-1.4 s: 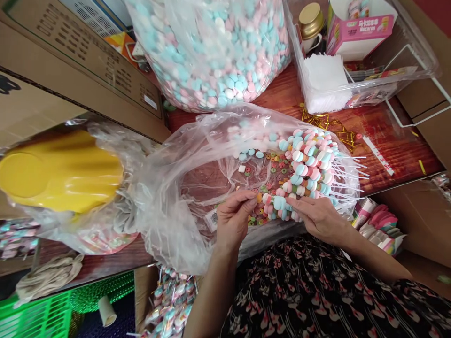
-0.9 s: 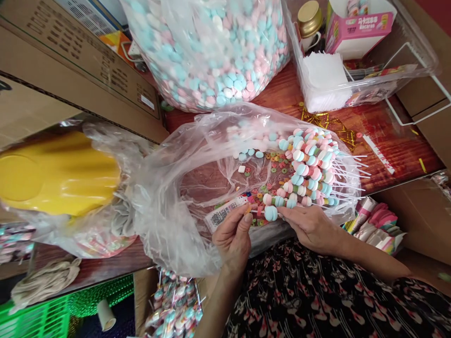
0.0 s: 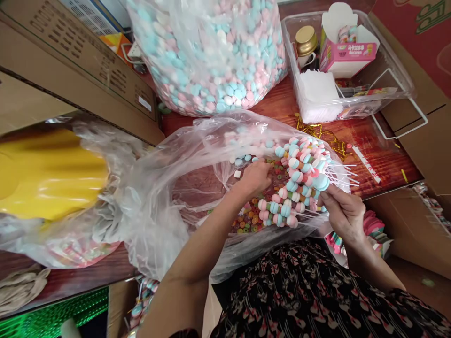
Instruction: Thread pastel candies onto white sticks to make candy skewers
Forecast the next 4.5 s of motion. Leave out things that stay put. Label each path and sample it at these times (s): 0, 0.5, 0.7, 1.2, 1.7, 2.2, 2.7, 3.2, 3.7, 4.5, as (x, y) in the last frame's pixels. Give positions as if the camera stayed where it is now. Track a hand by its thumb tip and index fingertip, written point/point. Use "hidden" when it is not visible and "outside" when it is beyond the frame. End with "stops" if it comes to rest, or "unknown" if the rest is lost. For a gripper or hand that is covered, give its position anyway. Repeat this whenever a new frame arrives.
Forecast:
white stick with blue candies: (321, 182) (279, 195) (274, 198) (275, 197) (296, 193) (299, 198) (300, 200) (285, 196) (279, 203) (284, 190)
green ring candy: hidden (259, 183) (255, 190) (266, 194) (283, 186) (286, 191) (285, 193) hidden hidden hidden
pastel blue candy: hidden hidden hidden hidden hidden hidden hidden (252, 189) (260, 196) (268, 177)
left hand: (266, 178)/(269, 177) (258, 183)/(253, 174) (253, 195)/(247, 186) (241, 179)/(240, 169) (256, 161)/(256, 159) (254, 180)/(253, 180) (257, 168)/(262, 165) (255, 197)/(252, 184) (260, 203)/(259, 193) (256, 182)/(254, 168)
right hand: (320, 197)/(315, 185) (297, 204)/(283, 195) (293, 207)/(279, 198) (288, 207)/(276, 199) (304, 203)/(293, 193) (307, 207)/(298, 196) (308, 208)/(300, 196) (300, 205)/(287, 195) (297, 212)/(283, 200) (295, 204)/(284, 196)

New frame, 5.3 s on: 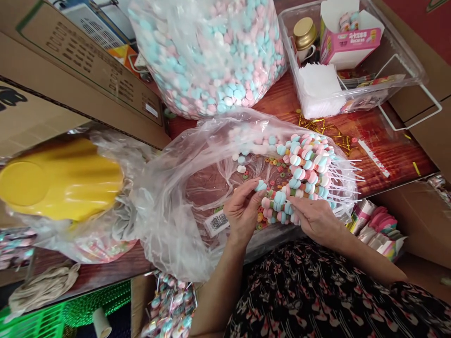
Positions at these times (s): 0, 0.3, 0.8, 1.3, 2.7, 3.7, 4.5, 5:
white stick with blue candies: (280, 198) (276, 202) (277, 199) (308, 179) (286, 193) (280, 204) (273, 208) (271, 210)
pastel blue candy: (263, 186) (264, 190) (269, 188) (300, 170) (276, 188) (272, 198) (263, 205) (262, 204)
pastel blue candy: (259, 186) (260, 189) (266, 186) (296, 168) (273, 186) (269, 197) (260, 203) (259, 203)
yellow ring candy: hidden hidden hidden hidden (261, 184) (262, 199) (251, 206) (250, 207)
left hand: (264, 193)/(259, 184) (262, 195)/(259, 189) (264, 197)/(265, 187) (271, 166)/(275, 164) (262, 186)/(259, 181) (263, 204)/(267, 202) (246, 209)/(245, 204) (251, 212)/(250, 208)
right hand: (296, 208)/(285, 201) (291, 215)/(277, 205) (293, 210)/(278, 199) (317, 195)/(306, 185) (302, 206)/(290, 197) (299, 212)/(287, 203) (291, 216)/(280, 210) (289, 218)/(278, 211)

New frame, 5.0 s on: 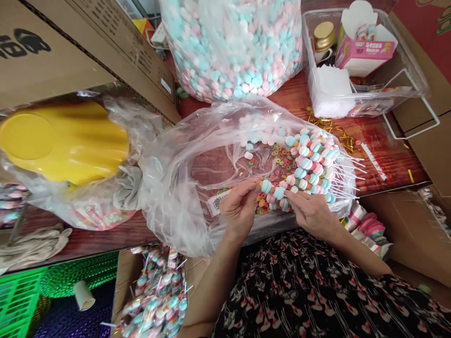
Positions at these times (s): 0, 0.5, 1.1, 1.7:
left hand: (260, 190)/(259, 185) (250, 184)/(241, 168) (248, 179)/(254, 175) (268, 186)/(268, 181)
right hand: (292, 202)/(282, 195) (286, 202)/(274, 195) (282, 201)/(272, 193) (286, 198)/(282, 208)

